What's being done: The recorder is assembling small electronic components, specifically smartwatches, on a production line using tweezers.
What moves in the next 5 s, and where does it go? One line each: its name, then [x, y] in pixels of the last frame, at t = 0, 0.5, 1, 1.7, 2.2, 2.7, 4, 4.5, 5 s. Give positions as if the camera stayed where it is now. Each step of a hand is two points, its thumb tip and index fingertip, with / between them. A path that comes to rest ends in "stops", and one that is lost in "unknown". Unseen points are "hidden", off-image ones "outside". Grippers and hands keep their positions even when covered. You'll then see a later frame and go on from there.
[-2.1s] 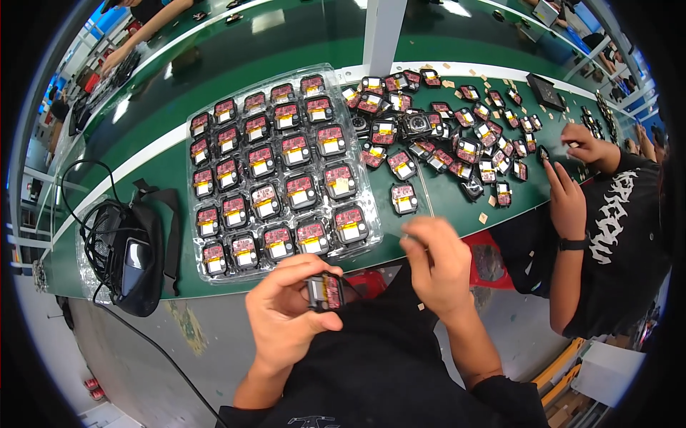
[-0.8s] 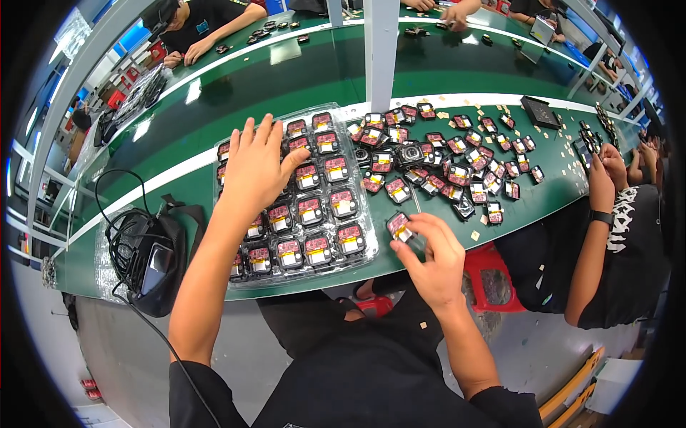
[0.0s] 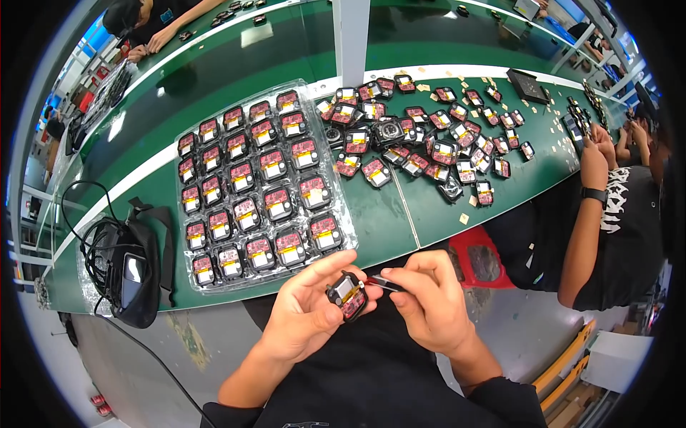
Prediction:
black smartwatch case with red circuit board: [347, 295] [354, 293] [351, 290] [351, 289] [279, 209] [266, 114] [259, 108] stops
black smartwatch case with red circuit board: [376, 172] [376, 172] [376, 172] [376, 172] [381, 174] [385, 190] [355, 282] [356, 284] [359, 286]
metal tweezers: [386, 285] [370, 284] [368, 282] [365, 282] hidden hidden [414, 260] [375, 275] [373, 278]
left hand: [336, 308]/[359, 256] [356, 319]/[354, 266] [361, 316]/[350, 265] [363, 314]/[348, 264] [294, 226]/[271, 214] [281, 114]/[266, 110] [338, 277]/[363, 244] [349, 305]/[345, 258] [358, 310]/[346, 263]
right hand: [384, 296]/[388, 270] [382, 290]/[384, 281] [379, 287]/[382, 278] [376, 289]/[376, 279] [377, 213]/[390, 193] [381, 214]/[392, 202] [392, 279]/[401, 246] [385, 281]/[388, 273] [382, 282]/[387, 276]

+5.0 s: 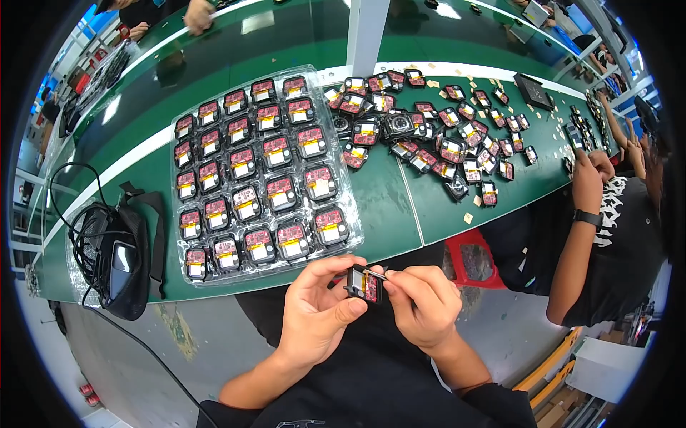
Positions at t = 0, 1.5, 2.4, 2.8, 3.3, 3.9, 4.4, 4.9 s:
black smartwatch case with red circuit board: [366, 284] [368, 283] [366, 279] [335, 283] [290, 94] [291, 87] stops
black smartwatch case with red circuit board: [489, 194] [489, 194] [489, 194] [489, 194] [473, 209] [413, 206] [412, 190] [417, 194]
metal tweezers: [376, 275] [375, 275] [371, 273] [430, 247] [480, 221] [423, 221] [426, 195] hidden
left hand: [362, 308]/[350, 259] [371, 306]/[355, 260] [371, 301]/[351, 255] [333, 312]/[309, 257] [297, 100]/[287, 89] [333, 113]/[297, 91] [310, 375]/[328, 345] [110, 314]/[102, 301]
right hand: [385, 279]/[392, 273] [384, 281]/[388, 273] [381, 279]/[386, 272] [465, 213]/[480, 198] [471, 213]/[480, 209] [406, 218]/[416, 206] [407, 193]/[413, 181] [410, 190]/[414, 183]

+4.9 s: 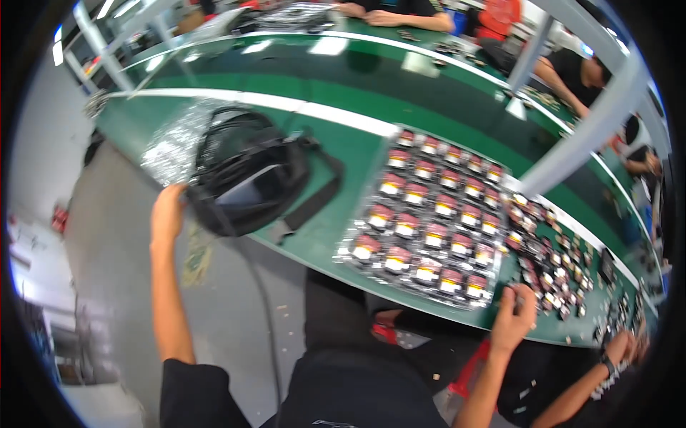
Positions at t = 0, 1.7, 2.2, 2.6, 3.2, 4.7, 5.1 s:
black smartwatch case with red circuit board: [512, 296] [508, 294] [502, 293] [499, 289] [502, 293] [513, 290] [516, 288]
clear plastic tray: [177, 148] [178, 107] [200, 10] [424, 175] [441, 214] [436, 219] [433, 212]
metal tweezers: hidden [512, 304] [506, 302] [499, 300] [498, 299] [509, 298] [515, 294]
left hand: [177, 203]/[181, 187] [155, 137]/[156, 129] [144, 108]/[138, 132] [437, 278]/[455, 264] [457, 325]/[471, 287] [388, 239]/[405, 219] [378, 239]/[402, 218]
right hand: [508, 291]/[513, 289] [501, 294]/[510, 287] [496, 294]/[505, 292] [491, 292]/[502, 289] [489, 292]/[500, 291] [503, 290]/[511, 290] [507, 287]/[511, 288]

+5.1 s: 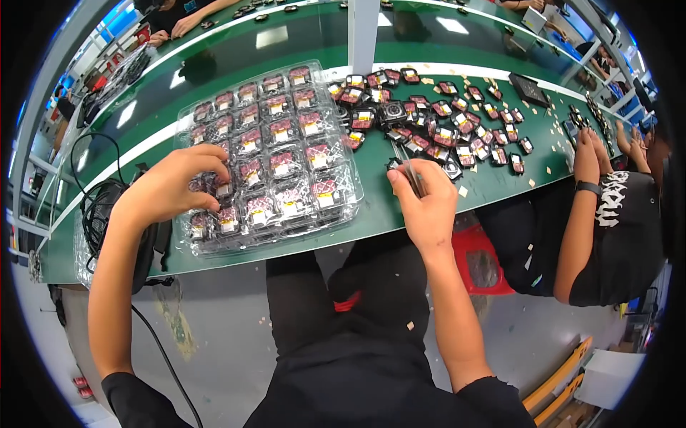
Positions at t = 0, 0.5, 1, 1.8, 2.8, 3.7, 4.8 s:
black smartwatch case with red circuit board: [397, 169] [411, 173] [413, 187] [409, 190] [418, 179] [394, 200] [265, 246]
clear plastic tray: [270, 155] [273, 161] [274, 157] [269, 158] [274, 175] [265, 152] [265, 152]
metal tweezers: [412, 177] [433, 185] [430, 198] [424, 202] [432, 193] hidden [289, 242]
left hand: [214, 215]/[221, 182] [210, 220]/[222, 185] [216, 219]/[226, 179] [290, 312]/[291, 319] [225, 178]/[238, 151] [267, 195]/[276, 150] [241, 264]/[264, 223]
right hand: [394, 174]/[402, 172] [410, 181]/[416, 178] [409, 195]/[416, 188] [394, 205]/[413, 188] [409, 186]/[417, 179] [371, 224]/[397, 198] [303, 248]/[297, 232]

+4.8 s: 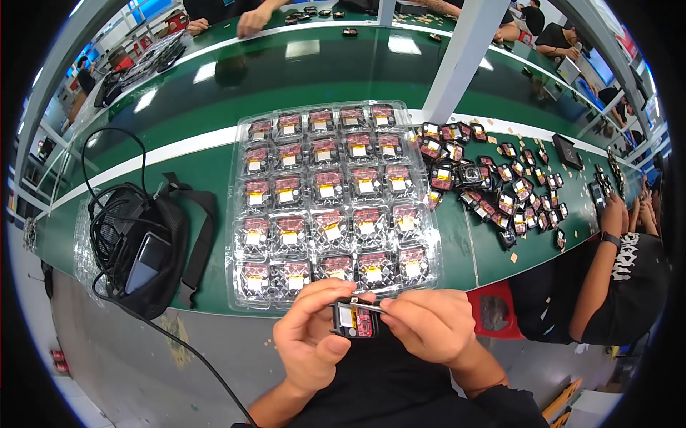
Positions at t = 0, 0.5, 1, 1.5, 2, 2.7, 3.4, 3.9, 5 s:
black smartwatch case with red circuit board: [356, 319] [355, 316] [352, 317] [353, 319] [251, 312] [248, 283] [257, 275] [264, 268] [262, 272]
black smartwatch case with red circuit board: [485, 210] [485, 210] [485, 210] [485, 210] [482, 208] [479, 206] [485, 226] [486, 228] [379, 338]
metal tweezers: [371, 308] [377, 306] [375, 305] [371, 309] [486, 217] [487, 213] [489, 230] hidden [428, 366]
left hand: [340, 345]/[342, 285] [343, 347]/[344, 287] [352, 343]/[341, 286] [356, 344]/[342, 289] [274, 338]/[228, 298] [266, 302]/[245, 293] [268, 305]/[256, 283] [286, 303]/[271, 273] [371, 377]/[351, 335]
right hand: [381, 313]/[385, 301] [383, 310]/[390, 300] [381, 310]/[392, 301] [385, 310]/[387, 301] [481, 219]/[487, 206] [480, 219]/[493, 207] [479, 232]/[495, 216] [477, 232]/[494, 213] [362, 373]/[390, 340]

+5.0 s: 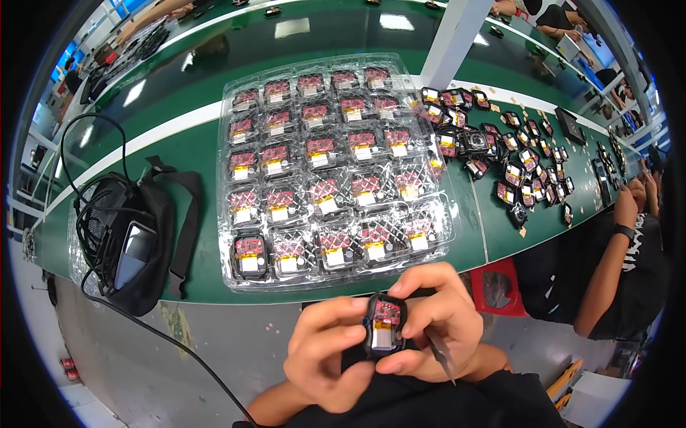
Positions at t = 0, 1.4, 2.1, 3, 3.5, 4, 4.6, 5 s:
black smartwatch case with red circuit board: [385, 325] [324, 320] [328, 322] [319, 335] [295, 260] [297, 244] [297, 252] [297, 252]
black smartwatch case with red circuit board: [506, 194] [506, 194] [506, 194] [506, 194] [504, 199] [502, 203] [362, 346] [338, 326]
metal tweezers: [441, 355] [352, 300] [354, 302] [460, 225] [490, 198] [506, 215] [412, 377] [383, 327]
left hand: [378, 369]/[353, 324] [329, 349]/[307, 281] [335, 349]/[312, 285] [325, 362]/[301, 301] [311, 277]/[300, 267] [322, 290]/[304, 256] [351, 367]/[350, 285] [343, 364]/[334, 293]
right hand: [367, 365]/[397, 327] [372, 305]/[365, 296] [369, 306]/[369, 297] [406, 284]/[416, 266] [477, 202]/[498, 191] [486, 207]/[499, 196] [370, 389]/[373, 340] [369, 339]/[372, 303]

